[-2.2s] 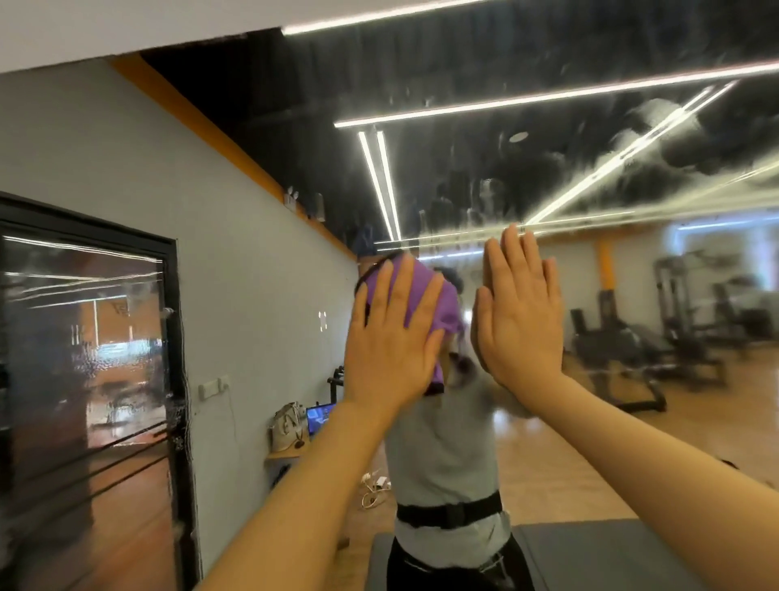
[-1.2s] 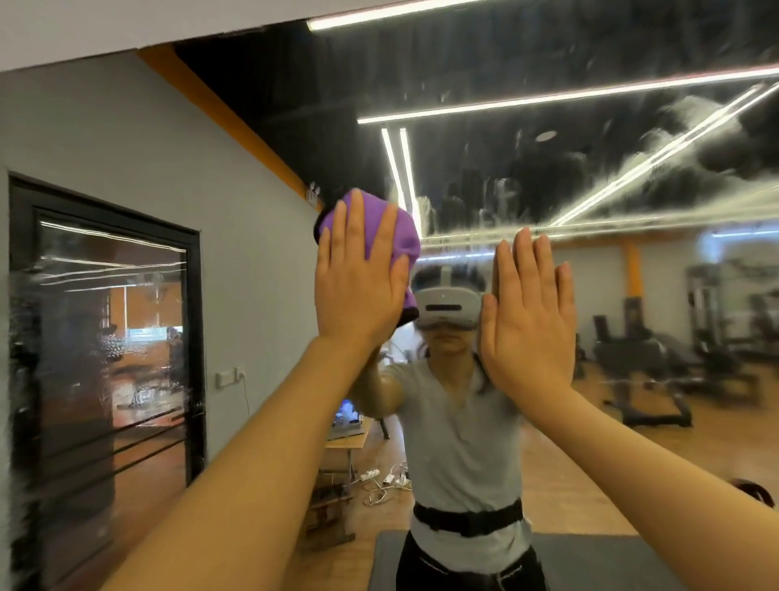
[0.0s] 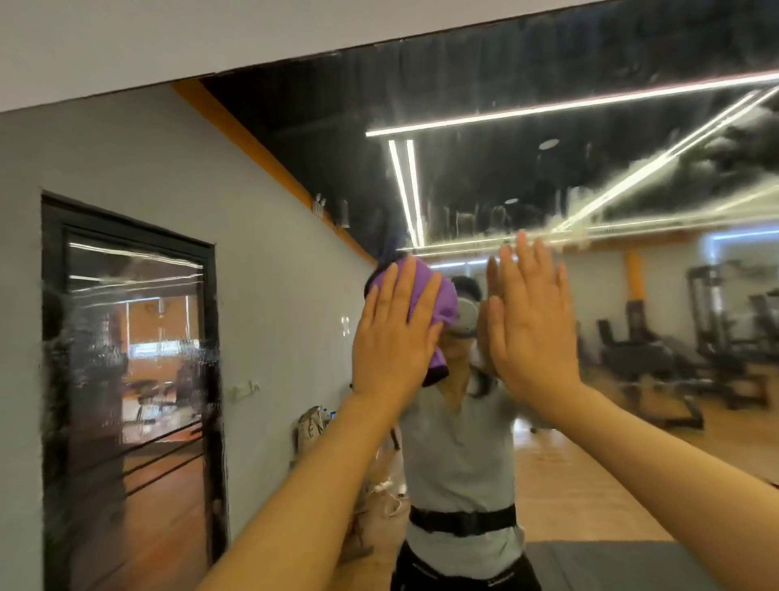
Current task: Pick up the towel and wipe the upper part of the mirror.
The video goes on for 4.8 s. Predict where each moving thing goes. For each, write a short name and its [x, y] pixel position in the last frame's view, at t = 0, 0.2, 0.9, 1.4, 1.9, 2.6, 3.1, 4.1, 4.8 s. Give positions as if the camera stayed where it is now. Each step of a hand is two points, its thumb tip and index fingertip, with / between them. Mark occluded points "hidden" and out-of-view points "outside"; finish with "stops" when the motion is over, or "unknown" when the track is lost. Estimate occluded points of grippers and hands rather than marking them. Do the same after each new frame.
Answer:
purple towel with black trim: [411, 313] [388, 263] [358, 280] [356, 319] [333, 274] [308, 344] [302, 369] [237, 427] [194, 311]
left hand: [436, 319]/[425, 269] [414, 269]/[399, 220] [387, 284]/[370, 238] [385, 323]/[366, 278] [362, 270]/[345, 235] [336, 340]/[317, 300] [326, 362]/[310, 327] [258, 421]/[243, 381] [219, 312]/[208, 268]
right hand: [497, 291]/[510, 243] [445, 289]/[455, 243] [438, 295]/[452, 250] [438, 294]/[454, 251] [435, 294]/[454, 250] [425, 298]/[452, 250] [412, 301]/[429, 257] [310, 328]/[319, 280] [254, 322]/[263, 280]

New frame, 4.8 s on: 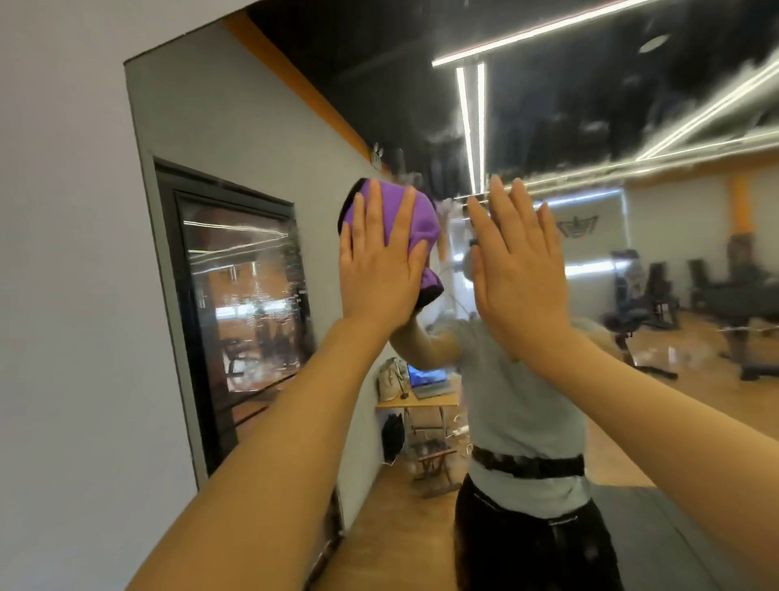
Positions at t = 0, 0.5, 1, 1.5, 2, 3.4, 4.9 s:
purple towel with black trim: [392, 239] [371, 365] [337, 241] [356, 348] [302, 213] [295, 352] [249, 321]
left hand: [422, 237]/[401, 190] [398, 372]/[389, 324] [363, 239]/[340, 196] [381, 350]/[368, 305] [328, 207]/[303, 161] [317, 346]/[295, 306] [269, 321]/[258, 279]
right hand: [479, 242]/[482, 193] [455, 276]/[459, 226] [455, 273]/[460, 225] [451, 273]/[459, 225] [372, 254]/[374, 207] [364, 260]/[375, 210] [303, 303]/[310, 258]

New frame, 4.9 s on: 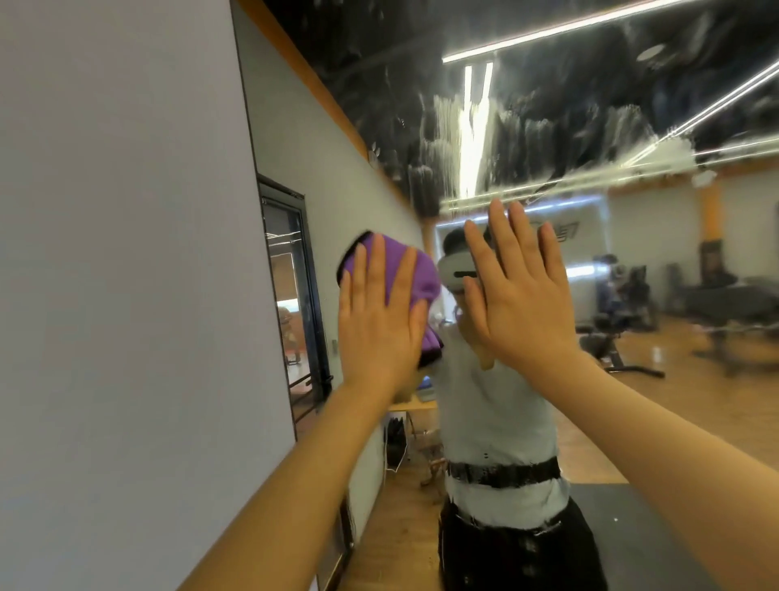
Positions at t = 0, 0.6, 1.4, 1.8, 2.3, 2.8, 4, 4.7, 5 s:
purple towel with black trim: [392, 294] [379, 358] [332, 246] [341, 368] [314, 272] [346, 432] [384, 512] [409, 480] [420, 525]
left hand: [422, 292]/[400, 243] [404, 350]/[381, 309] [359, 243]/[331, 203] [367, 366]/[347, 318] [338, 267]/[314, 226] [370, 430]/[349, 387] [412, 512]/[390, 466] [441, 491]/[425, 434] [452, 538]/[441, 479]
right hand: [469, 269]/[478, 214] [465, 270]/[478, 215] [463, 270]/[478, 214] [463, 270]/[478, 214] [465, 268]/[479, 215] [485, 416]/[491, 368] [487, 417]/[493, 370] [504, 425]/[508, 375] [535, 431]/[538, 379]

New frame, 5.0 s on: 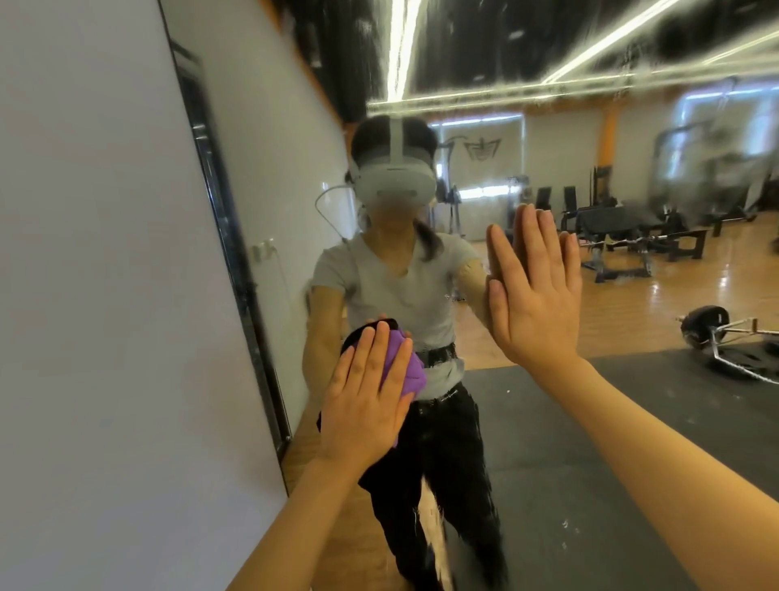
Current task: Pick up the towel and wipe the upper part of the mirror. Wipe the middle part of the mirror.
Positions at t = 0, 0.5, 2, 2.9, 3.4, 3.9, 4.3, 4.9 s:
purple towel with black trim: [380, 369] [405, 281] [450, 315] [481, 263] [490, 326] [489, 331] [489, 334] [547, 349]
left hand: [411, 378]/[400, 327] [436, 285]/[416, 232] [484, 320]/[467, 266] [516, 270]/[512, 215] [513, 341]/[518, 293] [512, 344]/[500, 293] [456, 348]/[442, 299] [468, 317]/[471, 267]
right hand: [495, 270]/[502, 219] [495, 271]/[502, 221] [560, 305]/[564, 258] [557, 305]/[562, 258] [564, 305]/[580, 257] [521, 338]/[529, 296] [497, 348]/[486, 313] [522, 365]/[540, 322]

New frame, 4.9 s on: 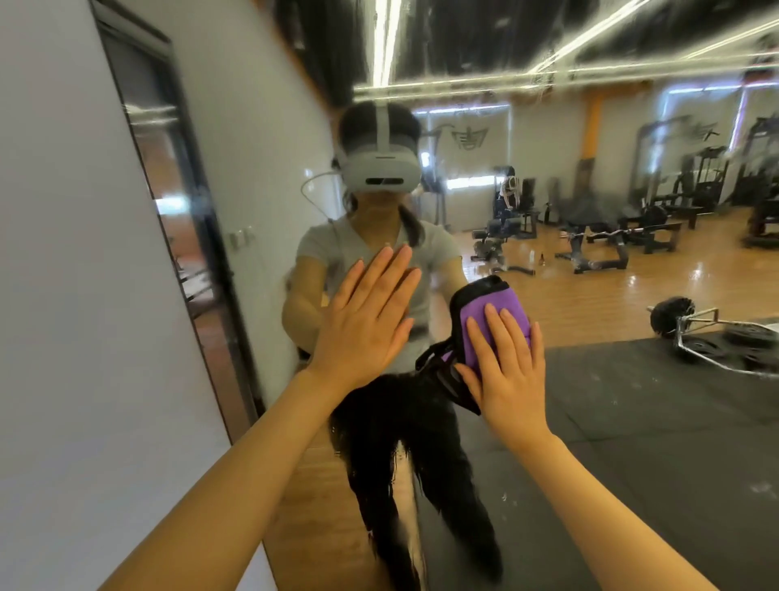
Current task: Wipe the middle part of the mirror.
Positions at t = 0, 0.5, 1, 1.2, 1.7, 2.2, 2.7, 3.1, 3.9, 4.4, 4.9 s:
purple towel with black trim: [482, 336] [484, 344] [478, 353] [482, 332] [473, 323] [473, 320] [512, 307] [465, 374] [517, 331] [547, 311] [574, 265]
left hand: [408, 306]/[410, 259] [418, 301]/[425, 255] [420, 299]/[426, 253] [421, 301]/[425, 253] [414, 301]/[423, 255] [419, 303]/[426, 254] [419, 300]/[426, 253] [412, 300]/[425, 254] stops
right hand: [460, 352]/[476, 312] [477, 359]/[480, 314] [471, 352]/[477, 320] [480, 318]/[506, 299] [495, 322]/[485, 326] [452, 340]/[460, 295] [483, 313]/[498, 274] [431, 376]/[441, 340] [485, 335]/[502, 295] [520, 314]/[539, 275] [552, 265]/[575, 230]

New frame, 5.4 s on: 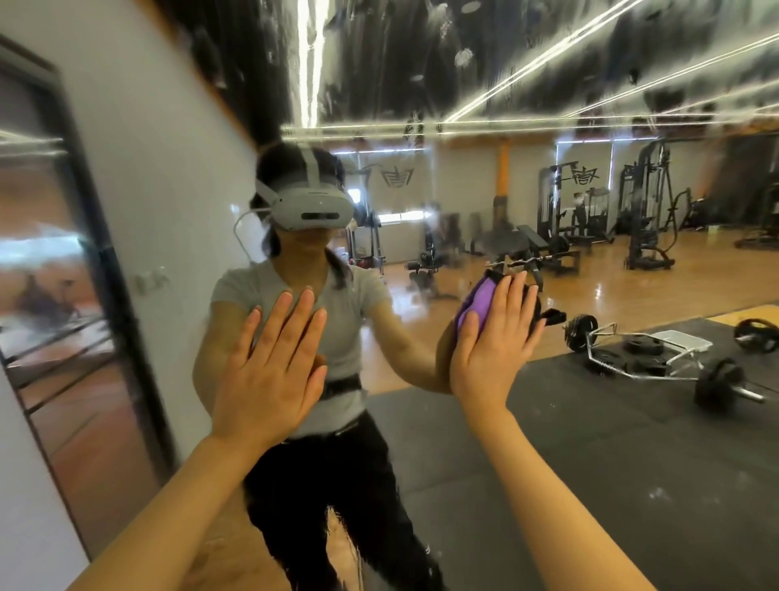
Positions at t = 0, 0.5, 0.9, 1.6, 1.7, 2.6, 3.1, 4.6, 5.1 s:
purple towel with black trim: [497, 308] [495, 319] [489, 308] [490, 357] [493, 333] [514, 306] [466, 362] [590, 309] [593, 248]
left hand: [320, 353]/[312, 301] [323, 353]/[313, 300] [322, 355]/[312, 301] [325, 356]/[312, 300] [326, 357]/[311, 299] [324, 354]/[313, 301] [321, 355]/[313, 299] [482, 307]/[471, 260] [483, 307]/[471, 261]
right hand: [478, 305]/[510, 276] [473, 318]/[497, 290] [470, 302]/[498, 275] [468, 354]/[487, 323] [472, 330]/[489, 299] [486, 309]/[503, 271] [435, 372]/[445, 331] [557, 322]/[566, 281] [560, 263]/[561, 222]

